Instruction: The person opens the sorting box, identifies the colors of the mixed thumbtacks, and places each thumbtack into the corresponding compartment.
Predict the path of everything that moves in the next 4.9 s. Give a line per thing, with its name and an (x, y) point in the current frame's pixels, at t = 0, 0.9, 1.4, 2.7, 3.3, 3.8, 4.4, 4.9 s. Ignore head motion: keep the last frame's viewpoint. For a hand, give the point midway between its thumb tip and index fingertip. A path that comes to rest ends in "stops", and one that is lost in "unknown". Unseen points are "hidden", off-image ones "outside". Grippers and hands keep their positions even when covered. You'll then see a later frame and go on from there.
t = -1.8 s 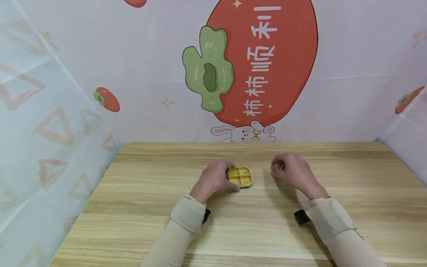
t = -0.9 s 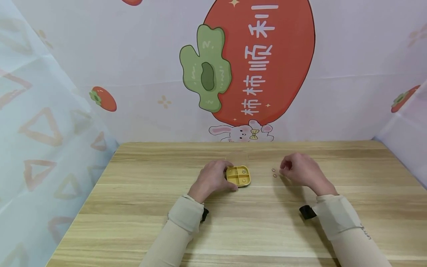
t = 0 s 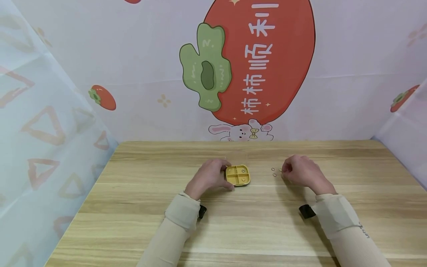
green thumbtack: hidden hidden hidden (282, 174) (278, 172) (274, 171) (267, 170) (256, 171)
right hand: (283, 175) (283, 178) (284, 178) (280, 176) (278, 173) (274, 172) (266, 171) (255, 173)

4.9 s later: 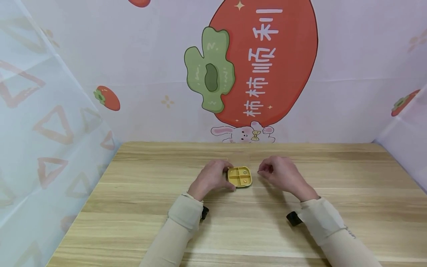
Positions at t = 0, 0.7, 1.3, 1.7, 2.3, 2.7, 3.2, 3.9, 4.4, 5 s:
green thumbtack: (258, 173) (240, 176) hidden hidden hidden (236, 180) stops
right hand: (257, 174) (238, 178) (233, 180) (232, 181) (232, 180) (240, 178) (248, 177) (262, 171) (273, 173) (274, 177)

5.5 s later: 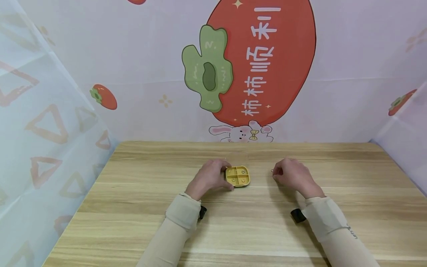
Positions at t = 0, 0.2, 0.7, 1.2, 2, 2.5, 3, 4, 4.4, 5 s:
reddish thumbtack: hidden hidden (274, 176) (274, 176) (269, 171) (264, 168) (261, 169) (238, 170) (235, 170) hidden
right hand: (273, 178) (272, 177) (272, 177) (274, 177) (268, 172) (263, 170) (261, 170) (237, 172) (233, 172) (230, 172)

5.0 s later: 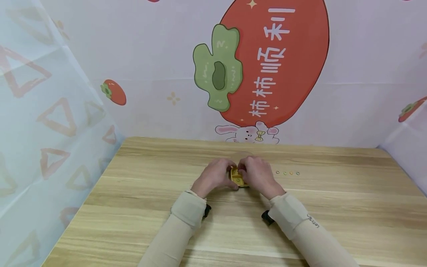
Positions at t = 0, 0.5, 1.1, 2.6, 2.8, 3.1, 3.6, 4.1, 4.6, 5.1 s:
right hand: (235, 172) (235, 172) (241, 172) (265, 171) (269, 169) (277, 165) (286, 166) (294, 169) (296, 171) (296, 174)

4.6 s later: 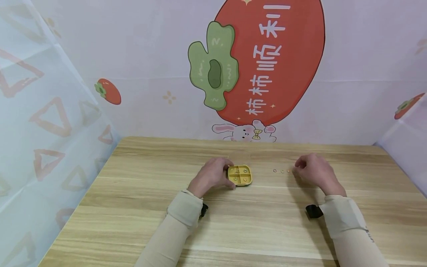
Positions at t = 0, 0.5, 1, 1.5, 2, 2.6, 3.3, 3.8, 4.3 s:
blue thumbtack: (294, 171) (294, 171) (294, 172) (295, 172) (296, 172) (290, 168) (278, 169) (267, 168) (258, 168)
right hand: (294, 170) (294, 173) (294, 173) (294, 174) (295, 173) (290, 171) (277, 172) (266, 170) (257, 170)

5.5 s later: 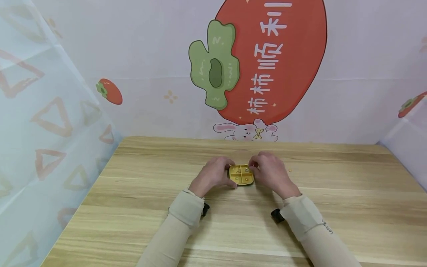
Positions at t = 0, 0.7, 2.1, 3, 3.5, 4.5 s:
right hand: (248, 169) (247, 170) (247, 170) (247, 170) (252, 169) (277, 167)

